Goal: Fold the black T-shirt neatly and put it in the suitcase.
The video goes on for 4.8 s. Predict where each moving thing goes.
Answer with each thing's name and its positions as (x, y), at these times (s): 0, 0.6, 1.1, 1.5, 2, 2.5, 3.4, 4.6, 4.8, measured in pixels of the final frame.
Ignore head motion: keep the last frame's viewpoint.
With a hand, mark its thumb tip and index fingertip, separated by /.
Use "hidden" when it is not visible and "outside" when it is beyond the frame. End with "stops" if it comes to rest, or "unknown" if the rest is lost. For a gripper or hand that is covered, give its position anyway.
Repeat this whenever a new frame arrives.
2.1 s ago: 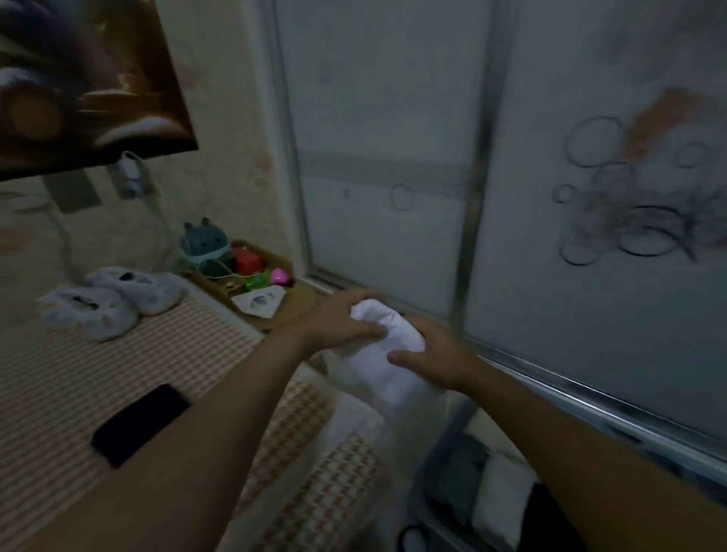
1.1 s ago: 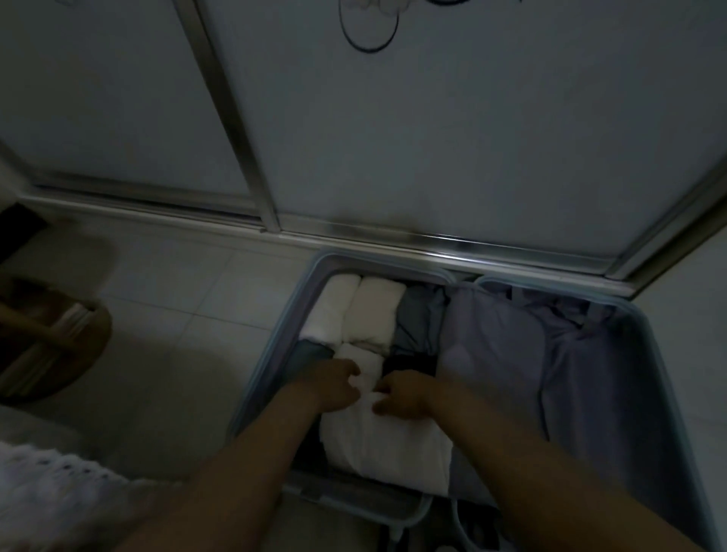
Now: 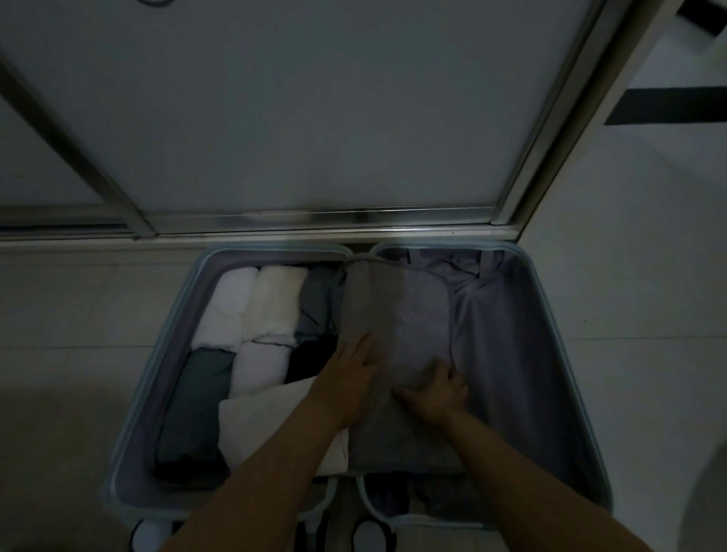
folded white garment: (278, 426) (298, 432) (232, 437) (157, 387) (361, 339) (419, 314) (398, 293) stops
gray suitcase divider flap: (398, 364) (379, 349) (310, 343) (268, 371) stops
left hand: (382, 394)/(374, 377) (305, 407)/(306, 367) (235, 428)/(239, 401) (151, 387)/(152, 357) (363, 325)/(359, 290) (419, 300)/(405, 272) (402, 317)/(399, 276) (251, 271)/(245, 261) outside
right hand: (393, 388)/(442, 359) (386, 340)/(383, 337) (277, 339)/(284, 336) (189, 332)/(189, 335) (373, 306)/(379, 284) (414, 308)/(430, 288) (392, 323)/(401, 286) (276, 264)/(279, 261) (4, 282)/(21, 272)

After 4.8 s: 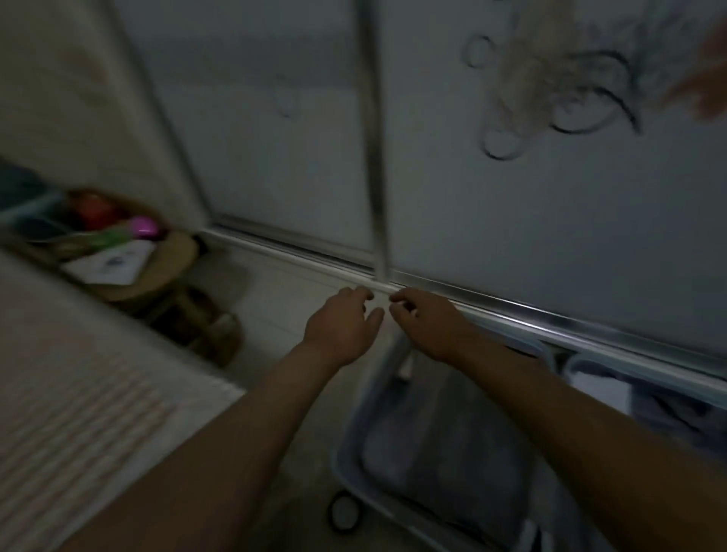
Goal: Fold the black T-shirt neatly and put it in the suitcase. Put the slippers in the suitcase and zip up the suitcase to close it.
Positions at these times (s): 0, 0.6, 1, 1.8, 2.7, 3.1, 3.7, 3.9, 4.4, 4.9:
folded black T-shirt: hidden outside outside (331, 334) (677, 447) (665, 448) (665, 433) stops
left hand: (381, 305)/(371, 290) outside outside (299, 308)/(302, 267) (634, 410)/(634, 383) (623, 453)/(630, 405) (624, 438)/(620, 387) (623, 440)/(619, 391) (551, 349)/(531, 340) (137, 277)/(133, 268)
right hand: (391, 305)/(388, 299) outside outside (316, 323)/(306, 272) (698, 448)/(685, 432) (669, 450)/(690, 420) (635, 437)/(660, 411) (634, 439)/(656, 410) (552, 357)/(548, 347) (158, 295)/(164, 283)

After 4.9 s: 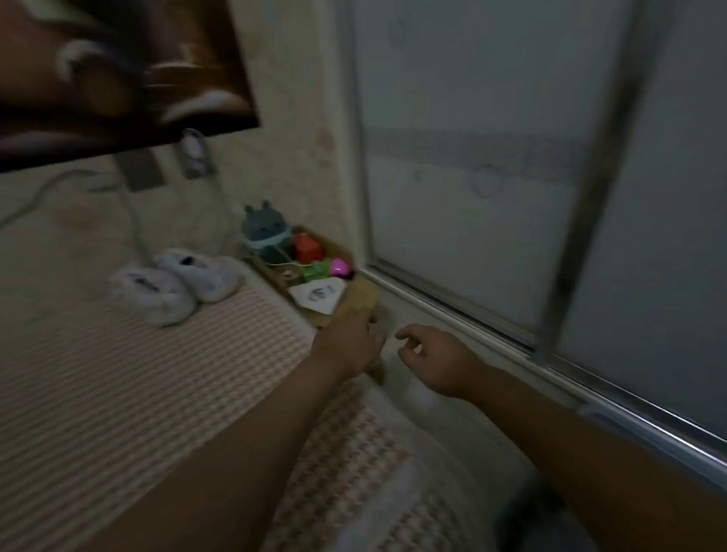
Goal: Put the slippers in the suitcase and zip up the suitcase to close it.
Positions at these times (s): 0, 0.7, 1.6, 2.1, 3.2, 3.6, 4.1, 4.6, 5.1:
slipper in patterned white cover: (151, 296) (149, 291) (189, 368) (185, 446) (513, 419) outside outside stops
slipper in patterned white cover: (200, 274) (189, 271) (245, 339) (265, 413) (601, 448) outside outside outside outside
left hand: (385, 328)/(374, 317) (189, 304)/(164, 281) (214, 367)/(196, 356) (156, 433)/(140, 426) (585, 465)/(540, 403) outside/(679, 537) outside outside outside
right hand: (399, 348)/(396, 336) (176, 301)/(190, 265) (244, 385)/(243, 341) (221, 403)/(246, 367) (638, 480)/(638, 409) outside outside outside outside

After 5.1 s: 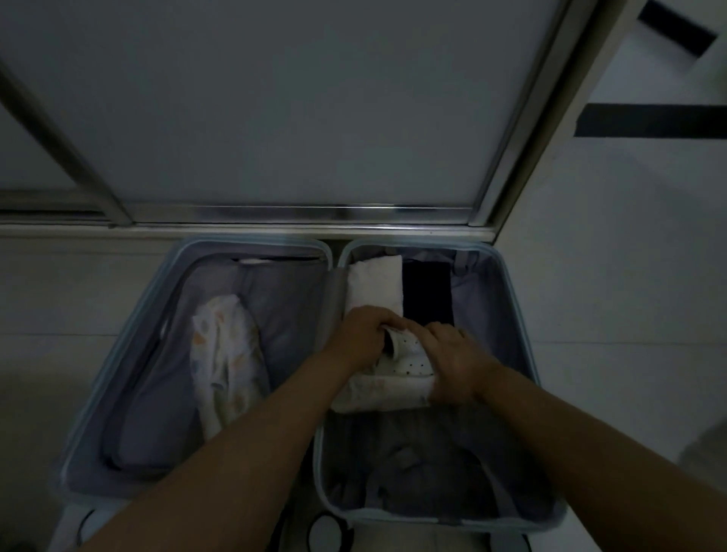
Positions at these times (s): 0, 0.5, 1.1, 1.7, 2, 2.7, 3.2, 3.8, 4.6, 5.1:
slipper in patterned white cover: (228, 366) (228, 366) (228, 366) (228, 366) (228, 366) (228, 366) (236, 382) (247, 373) (413, 376) (412, 395)
slipper in patterned white cover: (398, 366) (424, 376) (417, 400) (428, 450) (431, 453) (425, 471) stops
gray suitcase strap with buckle: (403, 461) (431, 441) (408, 383) (401, 414) hidden hidden hidden hidden hidden hidden
left hand: (380, 328)/(401, 325) (402, 402)/(406, 343) (383, 409)/(399, 371) (400, 426)/(401, 411) (377, 428)/(385, 411) (274, 371)/(279, 364) (243, 392)/(220, 362) (236, 413)/(218, 353) (393, 377)/(404, 342) (389, 399)/(390, 369)
right hand: (421, 399)/(409, 316) (417, 430)/(412, 413) (405, 419)/(415, 411) (434, 416)/(431, 431) (417, 444)/(420, 422) (306, 365)/(299, 354) (255, 391)/(243, 355) (255, 367)/(222, 331) (435, 410)/(429, 346) (418, 421)/(421, 360)

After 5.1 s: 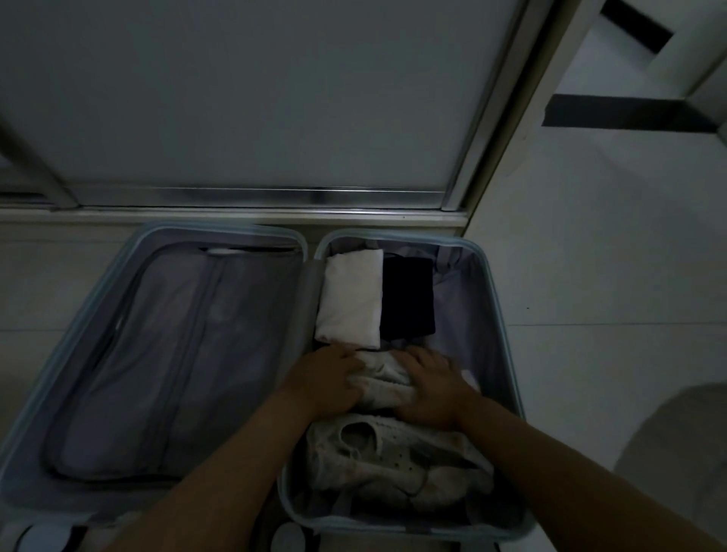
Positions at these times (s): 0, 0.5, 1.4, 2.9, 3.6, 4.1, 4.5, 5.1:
gray suitcase strap with buckle: hidden (388, 430) (405, 378) (375, 310) (389, 325) (392, 329) (399, 322) (400, 328)
gray suitcase strap with buckle: (445, 259) (445, 259) (445, 259) (417, 239) (411, 294) (401, 288) (402, 288) (400, 298)
left hand: (362, 386)/(364, 356) (385, 435)/(375, 445) (404, 394)/(408, 377) (376, 295)/(381, 296) (392, 310)/(397, 319) (399, 311)/(415, 318) (398, 303)/(415, 310) (406, 305)/(416, 321)
right hand: (392, 406)/(395, 346) (394, 442)/(387, 424) (399, 361)/(400, 347) (414, 216)/(405, 223) (402, 280)/(402, 290) (397, 278)/(394, 276) (400, 278)/(402, 276) (399, 298)/(403, 301)

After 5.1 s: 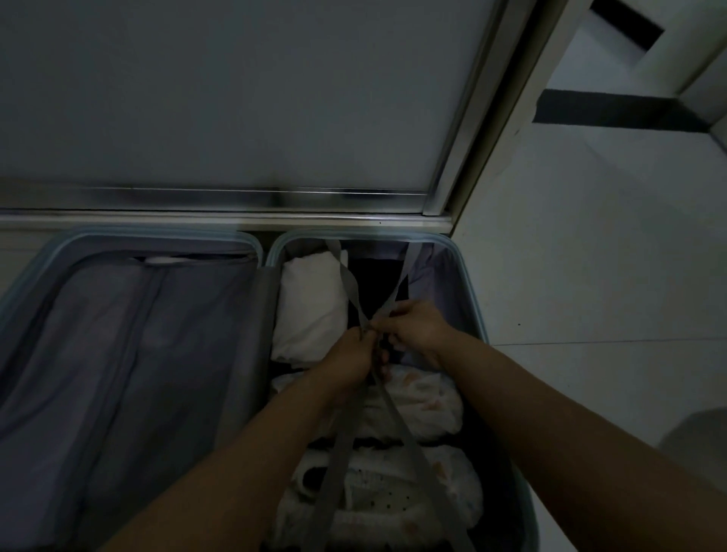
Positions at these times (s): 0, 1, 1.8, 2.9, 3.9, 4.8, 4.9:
gray suitcase divider flap: (119, 387) (119, 387) (123, 361) (120, 350) (92, 377) (39, 397) (52, 405)
gray suitcase strap with buckle: (370, 359) (358, 421) hidden hidden hidden hidden hidden
gray suitcase strap with buckle: (371, 321) (327, 270) stops
left hand: (379, 330)/(390, 350) (155, 320)/(160, 297) (221, 264)/(218, 251) (229, 244)/(234, 245) (52, 264)/(52, 271) outside outside
right hand: (370, 322)/(376, 324) (229, 273)/(242, 275) (240, 245)/(248, 242) (248, 255)/(253, 249) (56, 273)/(73, 266) outside outside

